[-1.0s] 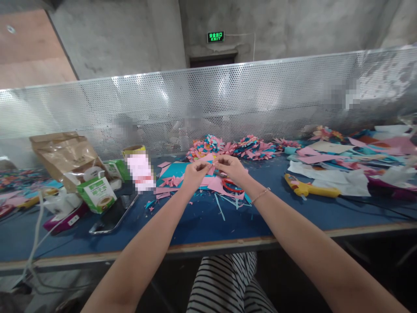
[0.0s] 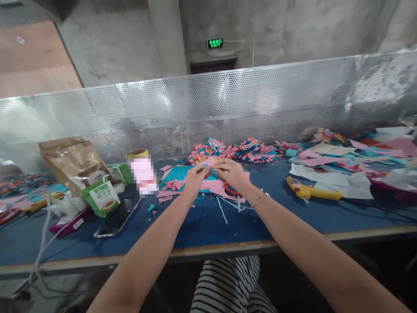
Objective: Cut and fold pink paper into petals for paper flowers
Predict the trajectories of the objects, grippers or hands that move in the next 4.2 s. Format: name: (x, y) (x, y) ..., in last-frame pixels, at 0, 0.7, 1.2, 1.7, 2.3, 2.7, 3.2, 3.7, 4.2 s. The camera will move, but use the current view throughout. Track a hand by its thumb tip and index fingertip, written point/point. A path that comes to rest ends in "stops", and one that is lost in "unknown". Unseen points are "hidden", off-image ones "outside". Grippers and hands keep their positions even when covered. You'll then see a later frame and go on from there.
small pink paper piece: (210, 163) (213, 164) (217, 169) (218, 172) (212, 167) (209, 163) (210, 163) (211, 167) (211, 168)
left hand: (210, 167)/(211, 171) (212, 169)/(211, 171) (217, 173)/(214, 173) (219, 171)/(219, 170) (216, 169)/(216, 165) (214, 168)/(215, 166) (210, 166)/(211, 165) (213, 169)/(212, 167) (214, 170)/(213, 168)
right hand: (215, 169)/(211, 170) (224, 162)/(215, 157) (221, 170)/(213, 166) (223, 169)/(216, 169) (218, 168)/(216, 169) (217, 170)/(217, 171) (215, 169)/(213, 166) (215, 169)/(217, 172) (213, 170)/(215, 170)

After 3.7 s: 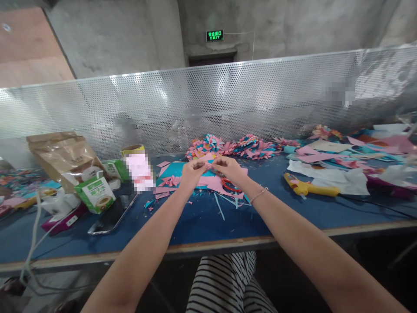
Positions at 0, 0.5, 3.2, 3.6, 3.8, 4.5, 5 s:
small pink paper piece: (208, 163) (208, 165) (198, 162) (196, 161) stops
red-handled scissors: (227, 184) (227, 184) (227, 179) (220, 170) stops
left hand: (210, 166)/(209, 164) (211, 166)/(210, 164) (203, 161)/(199, 162) (199, 159)/(197, 159) stops
right hand: (212, 166)/(214, 168) (210, 166)/(212, 167) (224, 174)/(230, 175) (214, 173)/(219, 175) (210, 177)/(215, 177) (212, 175)/(215, 179) unknown

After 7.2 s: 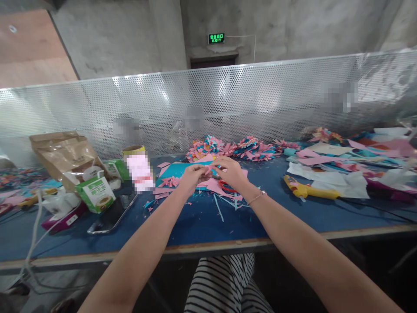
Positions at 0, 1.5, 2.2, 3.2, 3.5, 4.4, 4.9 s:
right hand: (214, 168)/(210, 168) (212, 174)/(206, 177) (211, 169)/(210, 171) (214, 171)/(208, 166) (213, 170)/(209, 169) (214, 170)/(213, 172) (214, 169)/(213, 170)

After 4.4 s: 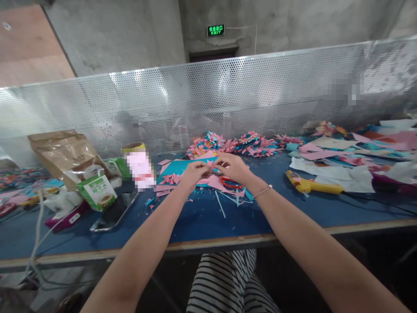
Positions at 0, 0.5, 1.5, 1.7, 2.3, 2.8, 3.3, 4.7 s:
left hand: (212, 168)/(210, 169) (213, 167)/(211, 168) (212, 169)/(211, 170) (212, 168)/(212, 170) (213, 166)/(212, 170) (215, 169)/(213, 172) (213, 171)/(213, 173) (210, 162)/(208, 160)
right hand: (215, 166)/(214, 168) (215, 165)/(214, 166) (214, 163)/(214, 159) (214, 163)/(214, 161) (215, 162)/(211, 159) (215, 161)/(212, 158) (212, 166)/(213, 169) (215, 161)/(215, 160)

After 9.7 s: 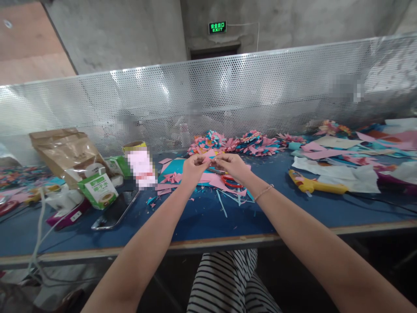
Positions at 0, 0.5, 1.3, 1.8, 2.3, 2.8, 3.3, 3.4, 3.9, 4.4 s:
small pink paper piece: (208, 157) (208, 157) (207, 158) (211, 161) (213, 166) (210, 160) stops

